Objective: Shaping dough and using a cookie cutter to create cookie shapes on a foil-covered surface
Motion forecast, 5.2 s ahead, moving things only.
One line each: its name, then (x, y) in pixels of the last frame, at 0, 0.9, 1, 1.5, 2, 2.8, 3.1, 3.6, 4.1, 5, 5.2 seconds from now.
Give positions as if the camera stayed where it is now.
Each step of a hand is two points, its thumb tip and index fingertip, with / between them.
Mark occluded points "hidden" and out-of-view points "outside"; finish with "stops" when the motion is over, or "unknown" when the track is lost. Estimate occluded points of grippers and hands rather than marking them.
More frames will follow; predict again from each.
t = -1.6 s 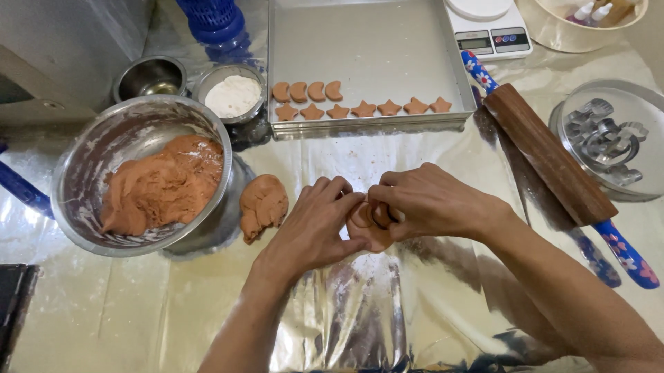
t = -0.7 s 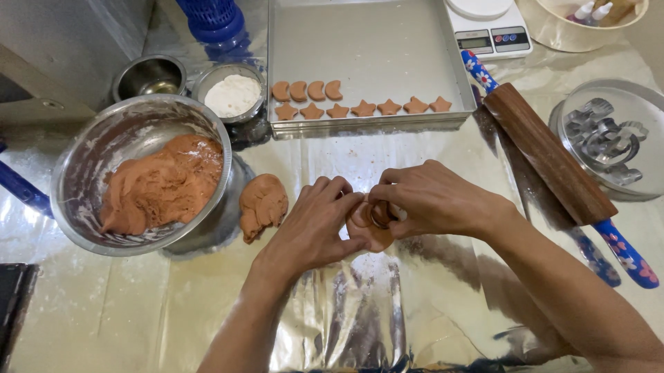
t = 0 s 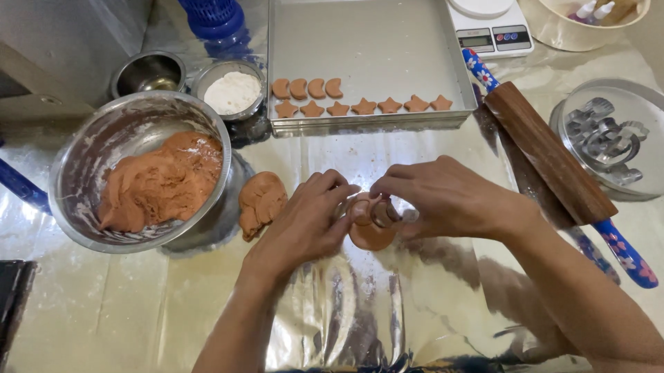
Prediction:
metal crescent cookie cutter: (385, 212) (372, 233) (372, 233) (370, 234) (370, 235) (380, 213) stops
left hand: (353, 217)/(362, 198) (337, 203)/(347, 197) (338, 202)/(348, 192) (340, 204)/(351, 190) (340, 207)/(352, 190) (351, 241)/(357, 226) (357, 250)/(363, 233) (363, 249)/(361, 234) (366, 252)/(362, 232) (373, 252)/(365, 229) (372, 251)/(367, 227)
right hand: (403, 224)/(384, 203) (397, 240)/(365, 223) (391, 244)/(372, 226) (383, 249)/(371, 227) (389, 242)/(364, 220) (414, 226)/(396, 220) (403, 230)/(391, 226) (400, 233)/(398, 229) (400, 231)/(396, 226) (409, 216)/(403, 229) (406, 219)/(397, 227)

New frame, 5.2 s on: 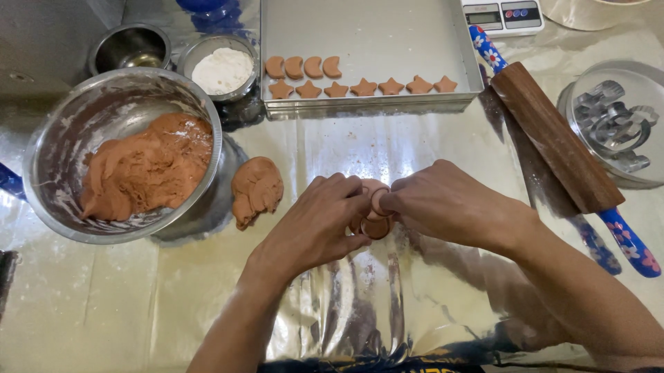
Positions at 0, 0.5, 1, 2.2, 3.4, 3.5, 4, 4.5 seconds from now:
left hand: (372, 242)/(366, 217) (365, 239)/(355, 229) (366, 238)/(360, 228) (365, 232)/(369, 231) (363, 237)/(358, 229) (371, 241)/(362, 230) (375, 238)/(374, 232) (371, 239)/(378, 227)
right hand: (407, 208)/(398, 217) (399, 220)/(401, 221) (394, 216)/(401, 220) (391, 207)/(400, 232) (395, 209)/(406, 229) (400, 213)/(405, 229) (422, 191)/(418, 204) (410, 201)/(415, 200)

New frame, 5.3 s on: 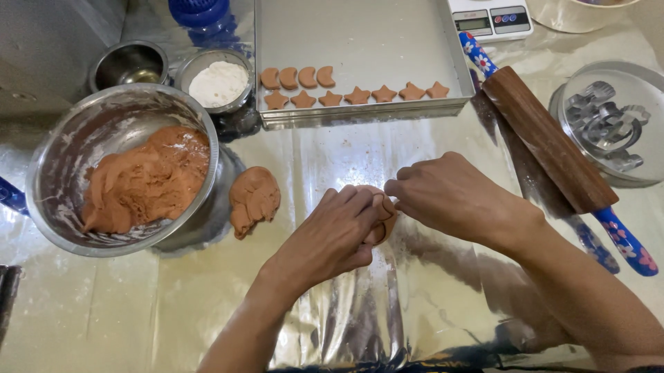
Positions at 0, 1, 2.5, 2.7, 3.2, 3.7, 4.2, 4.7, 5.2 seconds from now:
left hand: (367, 244)/(373, 225) (365, 244)/(368, 233) (325, 207)/(329, 187) (329, 209)/(332, 180) (333, 199)/(345, 183) (342, 201)/(353, 184) (350, 200)/(351, 199) (351, 200)/(356, 197) (366, 217)/(371, 217)
right hand: (402, 202)/(415, 204) (406, 199)/(419, 202) (387, 185)/(383, 186) (382, 185)/(374, 188) (383, 187)/(369, 187) (377, 191)/(369, 188) (383, 192)/(373, 190) (396, 188)/(378, 190) (402, 208)/(396, 212)

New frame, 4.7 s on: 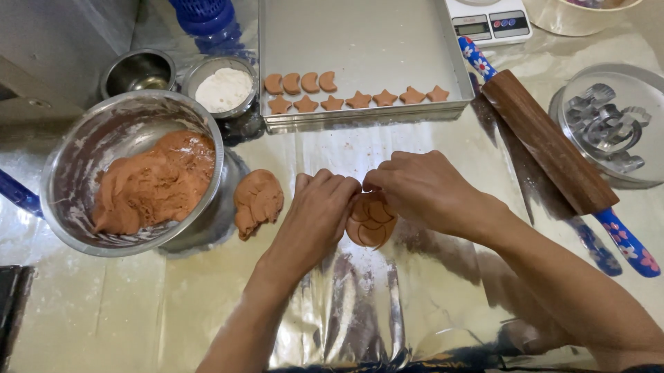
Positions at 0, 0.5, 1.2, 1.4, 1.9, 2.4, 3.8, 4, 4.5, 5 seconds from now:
flattened piece of brown dough: (371, 218) (377, 220) (380, 220) (378, 220) (386, 226) (389, 225) (399, 222) (404, 233) (430, 236) (413, 213)
left hand: (351, 201)/(357, 199) (365, 218)/(371, 218) (374, 223)/(380, 223) (376, 222)/(382, 225) (360, 248)/(351, 225) (363, 226)/(354, 222) (390, 218)/(403, 212) (366, 223)/(389, 208) (370, 224)/(381, 217) (342, 223)/(359, 201)
right hand: (396, 190)/(379, 192) (401, 210)/(396, 214) (405, 224)/(403, 221) (403, 228)/(409, 223) (403, 239)/(407, 228) (407, 229)/(409, 220) (421, 218)/(422, 223) (418, 234)/(418, 232) (438, 238)/(442, 236) (398, 191)/(390, 185)

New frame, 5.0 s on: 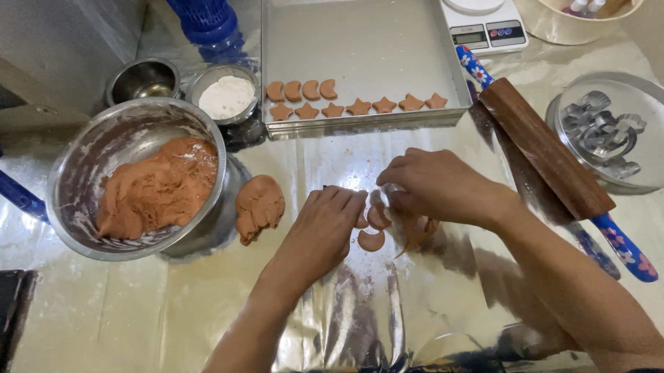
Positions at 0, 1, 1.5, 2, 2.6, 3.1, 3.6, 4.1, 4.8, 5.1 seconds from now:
crescent dough cookie: (360, 219) (356, 202) (367, 97) (345, 88) stops
crescent dough cookie: (371, 241) (371, 241) (371, 241) (371, 241) (371, 241) (375, 242) (378, 241) (374, 243) (357, 214) (353, 196)
left hand: (342, 227)/(360, 205) (348, 195)/(359, 176) (360, 223)/(364, 210) (361, 229)/(373, 224) (363, 231)/(375, 224) (375, 237)/(381, 220) (373, 240)/(376, 236) (373, 237)/(368, 243) (354, 216)/(356, 202) (348, 190)/(344, 176)
right hand: (397, 196)/(390, 190) (362, 201)/(353, 188) (365, 92)/(366, 84) (343, 80)/(344, 84) (347, 80)/(346, 84) (346, 80)/(346, 83) (351, 76)/(350, 81) (348, 104)/(349, 105) (363, 218)/(358, 207) (357, 201)/(352, 191)

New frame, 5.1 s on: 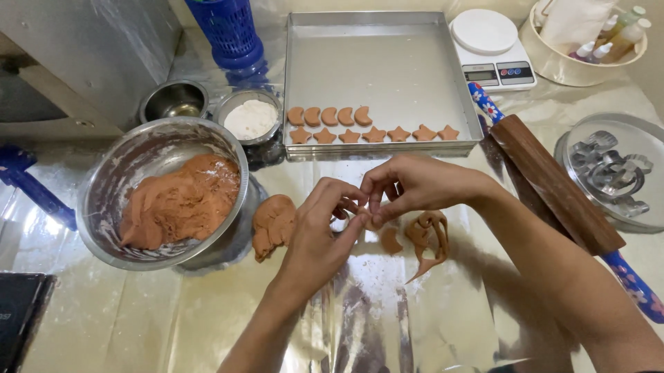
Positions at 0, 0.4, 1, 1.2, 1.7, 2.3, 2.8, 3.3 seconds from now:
crescent dough cookie: (371, 221) (381, 110) (378, 115) stops
crescent dough cookie: (390, 241) (390, 241) (390, 241) (390, 241) (390, 241) (390, 241) (385, 231) (379, 219)
left hand: (364, 214)/(362, 201) (374, 226)/(373, 214) (379, 236)/(378, 223) (381, 233)/(377, 229) (386, 233)/(378, 234) (394, 245)/(392, 224) (393, 252)/(407, 236) (375, 222)/(374, 195)
right hand: (372, 225)/(367, 215) (382, 114)/(383, 108) (379, 113)/(381, 110) (376, 106)/(384, 114) (392, 106)/(389, 109) (392, 99)/(386, 102) (378, 116)/(379, 122) (368, 182)/(370, 187)

